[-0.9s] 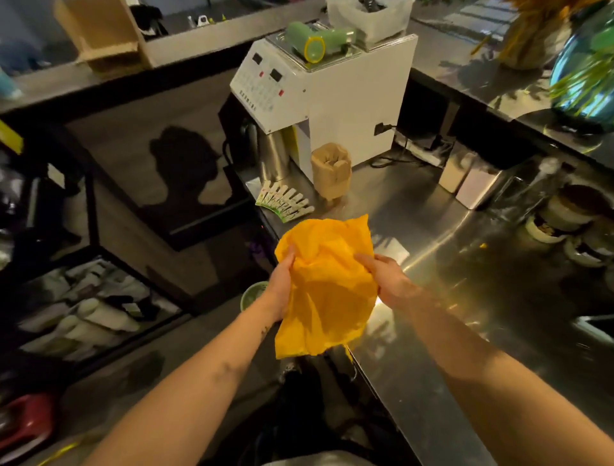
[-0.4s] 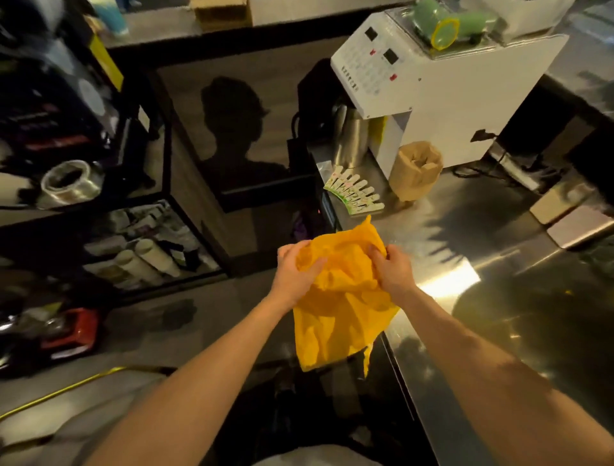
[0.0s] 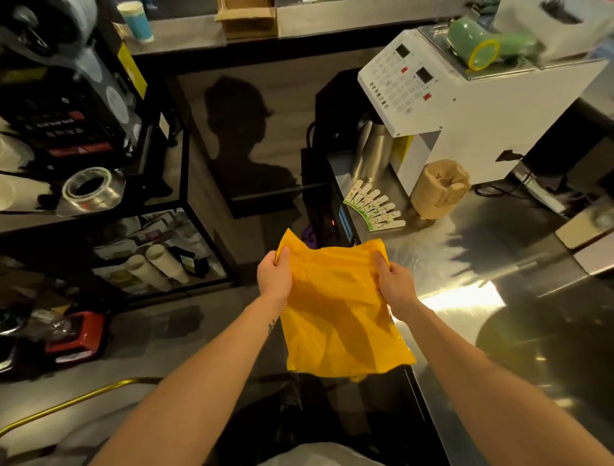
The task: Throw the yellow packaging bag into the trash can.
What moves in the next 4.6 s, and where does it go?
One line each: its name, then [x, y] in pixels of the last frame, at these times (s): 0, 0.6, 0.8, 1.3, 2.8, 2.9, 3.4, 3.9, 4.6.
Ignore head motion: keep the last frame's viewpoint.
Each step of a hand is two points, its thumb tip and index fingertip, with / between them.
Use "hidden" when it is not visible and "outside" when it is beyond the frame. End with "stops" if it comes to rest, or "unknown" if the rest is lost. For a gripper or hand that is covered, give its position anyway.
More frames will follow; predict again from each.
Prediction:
yellow packaging bag: [339, 309] [325, 295] [326, 295] [308, 294] [299, 274] [300, 277] [301, 285] [306, 294] [305, 296]
left hand: [283, 248]/[283, 267] [285, 281]/[273, 254] [289, 279]/[300, 246] [280, 256]/[284, 248] [293, 276]/[293, 280] [294, 279]/[293, 279] [299, 291]/[292, 281] [297, 301]/[297, 292] [299, 305]/[301, 299]
right hand: [380, 250]/[373, 274] [372, 250]/[378, 257] [372, 254]/[379, 253] [314, 276]/[334, 240] [306, 286]/[307, 278] [306, 288]/[305, 280] [302, 292]/[306, 288] [307, 305]/[307, 302] [304, 304]/[305, 297]

